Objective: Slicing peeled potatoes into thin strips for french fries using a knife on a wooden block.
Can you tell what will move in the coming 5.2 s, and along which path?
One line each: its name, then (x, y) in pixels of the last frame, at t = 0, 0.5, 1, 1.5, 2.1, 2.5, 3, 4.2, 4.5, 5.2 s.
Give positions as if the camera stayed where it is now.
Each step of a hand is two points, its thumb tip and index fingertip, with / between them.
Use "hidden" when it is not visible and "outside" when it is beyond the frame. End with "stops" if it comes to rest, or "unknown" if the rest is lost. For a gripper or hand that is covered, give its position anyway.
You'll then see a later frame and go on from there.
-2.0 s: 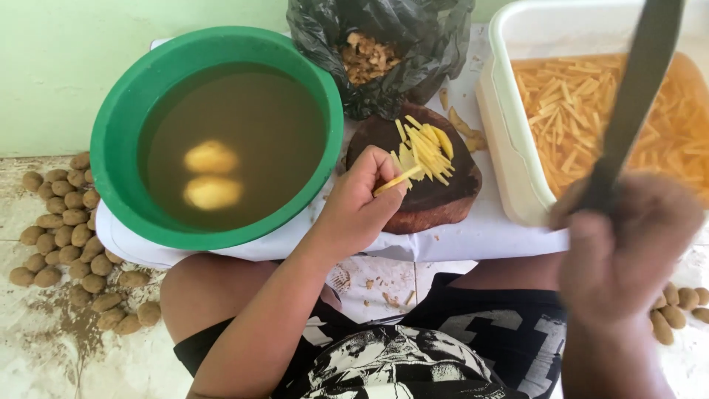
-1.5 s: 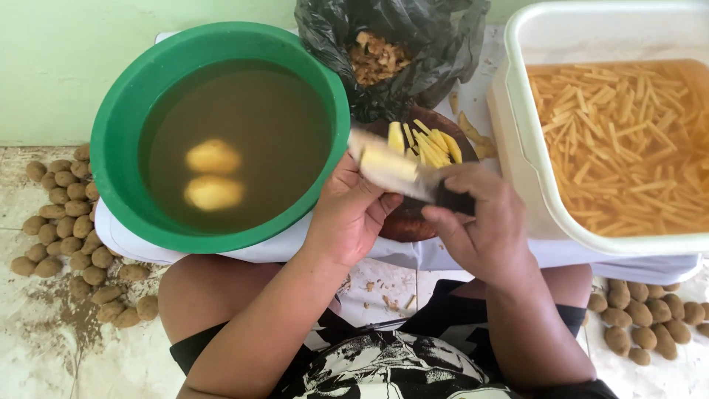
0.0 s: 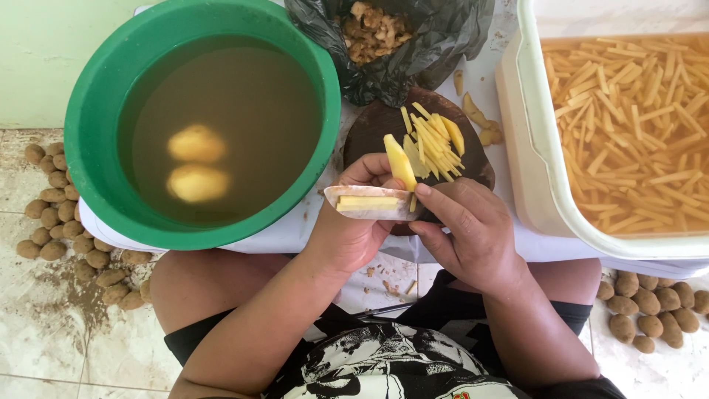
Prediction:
black-handled knife: (397, 205) (395, 216) (398, 215) (404, 212) (405, 210) (406, 215) (425, 162) outside (428, 62) (475, 151)
flat potato slice: (399, 162) (402, 171) (408, 176) (413, 179) (419, 183) (418, 190) (393, 186) (365, 160) (353, 173) hidden
left hand: (398, 182)/(397, 170) (403, 192)/(402, 177) (409, 202)/(409, 181) (413, 208)/(415, 182) (412, 220)/(418, 191) (409, 223)/(417, 196) (390, 184)/(397, 171) (356, 172)/(368, 156) (353, 182)/(360, 168) (392, 182)/(438, 143)
right hand: (416, 218)/(416, 180) (413, 227)/(416, 187) (415, 230)/(422, 189) (421, 230)/(437, 181) (424, 228)/(437, 184) (423, 235)/(435, 187) (436, 209)/(463, 167) (421, 36)/outside (431, 128)/(468, 47) (479, 220)/(504, 153)

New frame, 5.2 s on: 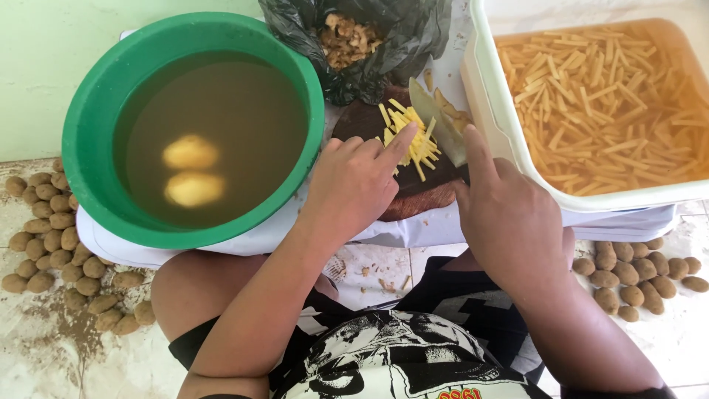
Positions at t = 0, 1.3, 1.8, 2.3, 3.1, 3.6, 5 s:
black-handled knife: (445, 133) (398, 184) (404, 173) (390, 173) (391, 172) (388, 169) (383, 170)
flat potato slice: hidden (376, 188) (370, 163) stops
left hand: (375, 167)/(412, 127) (349, 178)/(365, 188) (364, 178)/(373, 174) (373, 177)/(371, 173) (372, 180)/(372, 170) stops
right hand: (455, 194)/(471, 132) (420, 218)/(416, 190) (434, 218)/(423, 184) (427, 223)/(411, 187) (430, 226)/(412, 187) (429, 223)/(409, 186) (422, 218)/(407, 184)

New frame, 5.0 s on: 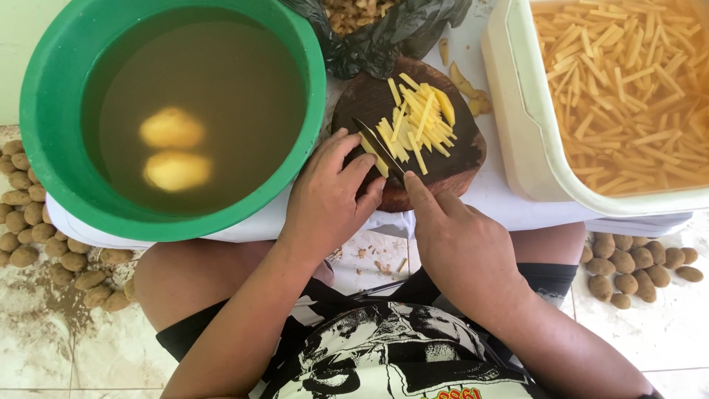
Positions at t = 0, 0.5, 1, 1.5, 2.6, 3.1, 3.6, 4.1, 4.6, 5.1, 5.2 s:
black-handled knife: (388, 158) (396, 163) (388, 164) (393, 163) (437, 165) (538, 42) (532, 28) (540, 25) (546, 28) (572, 22) (589, 33)
small potato wedge: (445, 106) (445, 106) (445, 106) (445, 106) (445, 106) (445, 106) (445, 106) (445, 106) (459, 107) (432, 75) (412, 105)
bunch of potato strips: (417, 120) (417, 120) (417, 120) (417, 120) (421, 121) (452, 131) stops
left hand: (377, 177)/(373, 161) (378, 175)/(371, 164) (378, 178)/(371, 160) (378, 176)/(371, 160) (390, 142)/(419, 128) (376, 135)/(398, 134) (372, 130)/(388, 139) (432, 93)/(442, 105) (424, 85)/(433, 108) (413, 86)/(431, 75) (400, 109)/(414, 97)
right hand: (429, 214)/(414, 176) (426, 210)/(423, 171) (428, 212)/(413, 175) (418, 214)/(418, 172) (470, 212)/(468, 178) (560, 111)/(569, 65) (551, 103)/(565, 54) (556, 102)/(572, 53) (558, 101)/(579, 52) (579, 90)/(594, 45) (596, 91)/(608, 51)

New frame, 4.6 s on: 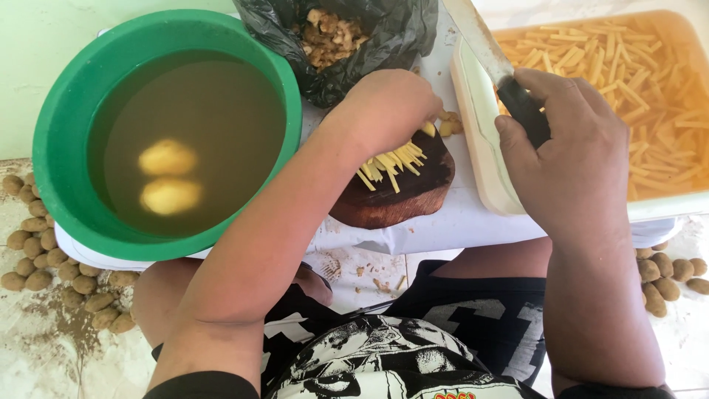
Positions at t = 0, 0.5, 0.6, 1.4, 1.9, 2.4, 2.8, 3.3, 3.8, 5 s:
black-handled knife: (490, 58) (507, 53) (520, 63) (448, 161) (450, 159) (449, 160) (452, 162) (452, 162) (405, 187) (437, 162)
small potato wedge: (428, 129) (390, 104) (376, 130) hidden hidden hidden hidden hidden (350, 184) (354, 176)
left hand: (395, 110)/(405, 130) (376, 113)/(391, 103) (367, 134)/(380, 123) (362, 112)/(392, 119) (384, 127)/(392, 120) (389, 119)/(395, 112) (393, 125)/(395, 121) (380, 112)/(379, 119) (337, 184)/(336, 190) (359, 174)/(360, 162)
right hand: (509, 121)/(521, 78) (522, 112)/(530, 72) (532, 113)/(538, 78) (466, 219)/(477, 183) (471, 210)/(480, 175) (472, 212)/(481, 175) (474, 215)/(483, 178) (470, 219)/(482, 182) (436, 246)/(439, 207) (463, 200)/(465, 181)

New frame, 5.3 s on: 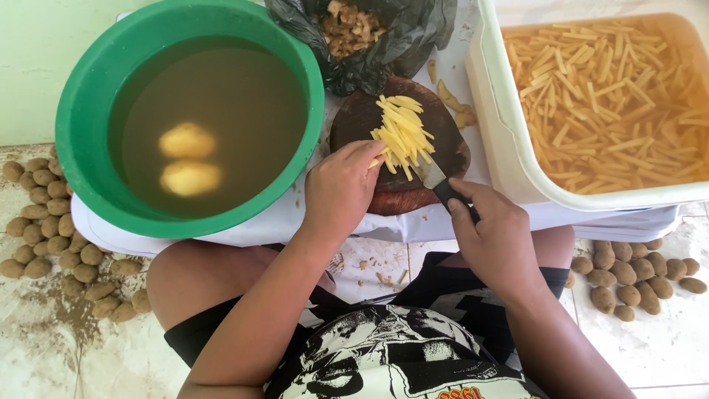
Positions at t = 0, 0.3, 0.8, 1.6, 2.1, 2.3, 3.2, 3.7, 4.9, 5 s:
black-handled knife: (432, 176) (428, 169) (497, 158) (635, 105) (627, 133) (640, 113) (436, 152) (437, 154) (429, 160) (430, 159)
small potato wedge: (374, 162) (370, 163) (362, 169) (366, 169) (363, 175) (362, 172) (371, 161) (368, 162) (380, 151) (380, 147)
bunch of potato strips: (403, 134) (402, 129) (468, 93) (402, 128) (402, 128) (402, 128) (397, 136) (398, 137) (397, 127) (399, 125)
left hand: (382, 158)/(383, 149) (380, 159)/(381, 146) (366, 162)/(372, 148) (366, 167)/(377, 149) (367, 169)/(374, 157) (361, 170)/(371, 158) (380, 161)/(377, 147) (386, 164)/(377, 138) (397, 150)/(391, 125) (398, 145)/(392, 121)
right hand: (457, 197)/(454, 178) (458, 198)/(455, 178) (531, 215)/(531, 176) (676, 171)/(670, 143) (679, 190)/(679, 161) (666, 198)/(669, 168) (487, 197)/(466, 173) (482, 193)/(472, 170) (472, 203)/(462, 179) (473, 204)/(463, 179)

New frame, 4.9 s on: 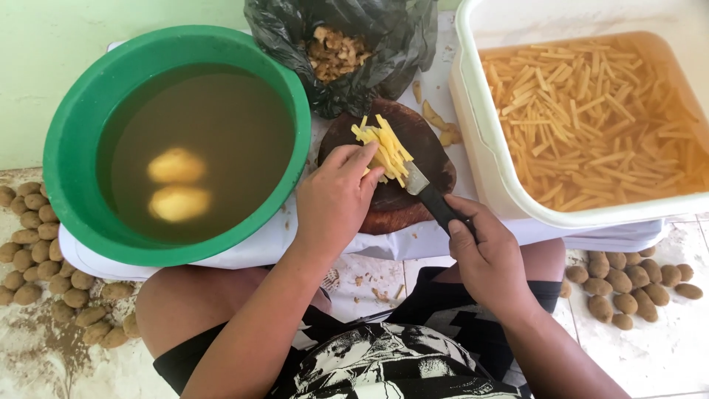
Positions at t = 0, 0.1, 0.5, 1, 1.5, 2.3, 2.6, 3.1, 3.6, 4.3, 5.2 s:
black-handled knife: (415, 180) (416, 179) (491, 143) (624, 126) (632, 122) (455, 172) (439, 172) (437, 170) (414, 171) (411, 181) (634, 115)
small potato wedge: (367, 172) (366, 169) (427, 117) hidden hidden hidden hidden hidden hidden hidden (372, 178)
bunch of potato strips: (383, 147) (384, 145) (461, 91) (391, 161) (391, 161) (391, 161) (391, 161) (391, 161) (380, 165) (382, 158) (606, 44)
left hand: (383, 170)/(377, 146) (384, 166)/(378, 142) (455, 117)/(452, 85) (514, 101)/(563, 91) (519, 111)/(570, 107) (367, 154)/(387, 125) (363, 155)/(387, 135) (369, 154)/(389, 141) (372, 178)/(367, 179) (379, 167)/(376, 163) (363, 182)/(384, 166)
right hand: (459, 222)/(449, 198) (460, 222)/(450, 197) (538, 211)/(532, 177) (672, 202)/(673, 178) (687, 203)/(691, 180) (503, 231)/(492, 203) (484, 226)/(476, 200) (475, 207)/(470, 187) (471, 213)/(459, 189) (468, 222)/(450, 203) (679, 220)/(691, 179)

